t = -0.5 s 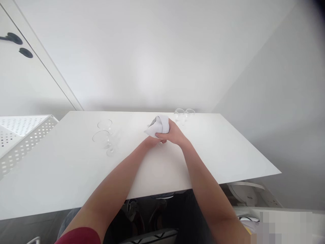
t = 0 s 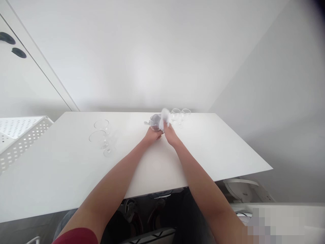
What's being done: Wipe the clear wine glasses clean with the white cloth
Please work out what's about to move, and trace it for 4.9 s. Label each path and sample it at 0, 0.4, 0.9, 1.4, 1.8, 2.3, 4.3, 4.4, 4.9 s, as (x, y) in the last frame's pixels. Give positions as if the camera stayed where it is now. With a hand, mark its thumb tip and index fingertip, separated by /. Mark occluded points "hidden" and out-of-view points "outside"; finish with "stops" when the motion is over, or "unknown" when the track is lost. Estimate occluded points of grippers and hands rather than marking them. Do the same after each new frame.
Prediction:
white cloth: (161, 121) (156, 123) (159, 123) (156, 125) (158, 122) (158, 125) (155, 133) stops
clear wine glass: (157, 126) (155, 125) (156, 126) (156, 128) (158, 130) (158, 127) (152, 125) (151, 125) (148, 124)
left hand: (164, 132)/(159, 132) (163, 131)/(158, 132) (165, 135)/(158, 134) (164, 135)/(158, 134) (166, 137)/(160, 137) (148, 117)/(152, 119) (145, 115)/(150, 116) (143, 114)/(147, 116) (140, 114)/(143, 115)
right hand: (161, 120)/(158, 121) (150, 131)/(153, 126) (157, 123)/(156, 123) (152, 131)/(155, 120) (154, 126)/(157, 120) (162, 118)/(159, 119) (157, 121)/(152, 124) (154, 124)/(151, 128) (151, 131)/(154, 131)

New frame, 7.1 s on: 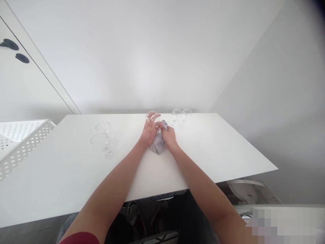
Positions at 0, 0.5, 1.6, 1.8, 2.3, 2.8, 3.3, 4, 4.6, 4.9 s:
white cloth: (159, 140) (164, 139) (183, 141) (189, 139) (188, 138) (189, 139) (189, 139) (191, 161) stops
clear wine glass: (154, 121) (153, 121) (184, 128) (191, 127) (191, 125) (187, 127) stops
clear wine glass: (102, 144) (102, 144) (102, 144) (102, 144) (102, 144) (102, 144) (102, 144) (102, 144) (109, 143) (107, 140)
left hand: (155, 120)/(156, 115) (153, 119)/(153, 113) (167, 130)/(170, 121) (167, 129)/(170, 122) (166, 126)/(170, 128) (171, 135)/(158, 142) (152, 148)/(142, 162) (93, 159)/(95, 152) (92, 157)/(101, 145) (97, 152)/(104, 142)
right hand: (160, 127)/(160, 129) (162, 127)/(163, 131) (179, 138)/(179, 139) (186, 136)/(187, 137) (186, 134)/(187, 135) (183, 135)/(194, 131) (184, 139)/(195, 134) (192, 165)/(194, 161) stops

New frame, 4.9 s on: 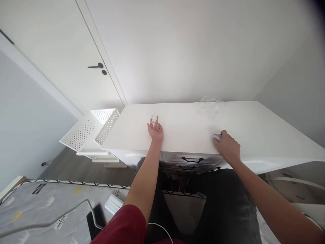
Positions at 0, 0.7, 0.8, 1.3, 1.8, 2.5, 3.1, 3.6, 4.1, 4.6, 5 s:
white cloth: (217, 136) (219, 136) (219, 135) (218, 133) (218, 132) (218, 135) (218, 136) (218, 134) (220, 134) (186, 133) (190, 123)
clear wine glass: (153, 118) (153, 114) (153, 115) (152, 114) (153, 113) (155, 116) (157, 117) (157, 117) (168, 117) (174, 122) (179, 120)
left hand: (149, 123)/(152, 118) (155, 121)/(156, 118) (156, 121)/(156, 118) (156, 120)/(155, 118) (159, 121)/(159, 119) (158, 122)/(158, 120) (158, 122)/(158, 120) (159, 122)/(159, 121) (166, 118)/(169, 118) (173, 120)/(175, 119) (178, 115)/(180, 116)
right hand: (217, 139)/(220, 138) (219, 138)/(221, 135) (219, 138)/(221, 135) (217, 137)/(220, 132) (217, 136)/(220, 132) (218, 137)/(220, 134) (218, 137)/(220, 136) (218, 137)/(221, 135) (219, 135)/(220, 135) (188, 122)/(187, 122) (191, 125)/(191, 117)

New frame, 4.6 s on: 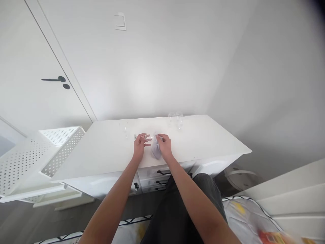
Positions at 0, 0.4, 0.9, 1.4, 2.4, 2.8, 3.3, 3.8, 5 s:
white cloth: (157, 147) (160, 137) (162, 134) (163, 133) (161, 133) (159, 134) (160, 130) (160, 132) (166, 130)
clear wine glass: (146, 138) (151, 134) (157, 125) (158, 125) (156, 126) (157, 127) (156, 125) (157, 126) (159, 124)
left hand: (144, 135)/(146, 135) (148, 131)/(151, 131) (158, 124)/(159, 124) (158, 123)/(159, 124) (158, 123)/(158, 125) (157, 123)/(158, 125) (158, 123)/(158, 124) (158, 123)/(159, 124) (163, 126)/(161, 122)
right hand: (158, 136)/(157, 136) (161, 139)/(161, 131) (162, 134)/(157, 130) (162, 134)/(158, 131) (161, 135)/(157, 129) (161, 136)/(157, 129) (161, 136)/(156, 129) (161, 136)/(157, 130) (166, 130)/(165, 130)

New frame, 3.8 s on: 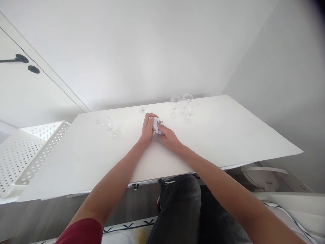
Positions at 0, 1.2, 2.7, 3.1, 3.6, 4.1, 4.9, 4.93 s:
white cloth: (157, 128) (166, 124) (168, 126) (170, 125) (166, 127) (178, 120) (172, 123) (171, 123)
clear wine glass: (152, 121) (156, 117) (158, 119) (160, 119) (159, 120) (167, 115) (165, 122) (167, 123)
left hand: (154, 117)/(155, 117) (160, 121)/(158, 113) (159, 120)/(160, 115) (160, 121)/(159, 115) (159, 119)/(157, 115) (154, 119)/(159, 122) (162, 125)/(168, 135) (163, 127)/(168, 137)
right hand: (159, 135)/(152, 127) (166, 125)/(165, 124) (167, 128)/(167, 129) (170, 125)/(168, 125) (166, 129)/(165, 129) (179, 116)/(180, 120) (179, 116)/(172, 116) (180, 115)/(171, 116)

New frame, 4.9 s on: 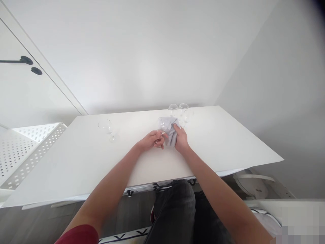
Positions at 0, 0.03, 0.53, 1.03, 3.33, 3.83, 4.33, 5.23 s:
white cloth: (170, 130) (169, 130) (164, 122) (168, 132) (152, 139) (161, 125) (163, 123) (162, 127)
clear wine glass: (164, 129) (165, 129) (162, 130) (162, 133) hidden (160, 129) (157, 126) (158, 126)
left hand: (161, 132)/(166, 141) (162, 133)/(166, 143) (162, 131)/(162, 139) (165, 138)/(162, 146) (157, 125)/(160, 125) (163, 132)/(162, 139) (153, 123)/(158, 132) (153, 122)/(159, 137)
right hand: (176, 124)/(170, 124) (177, 123)/(169, 123) (166, 132)/(159, 125) (161, 123)/(160, 128) (152, 128)/(146, 125) (164, 114)/(158, 116) (166, 119)/(162, 122) (165, 120)/(159, 123)

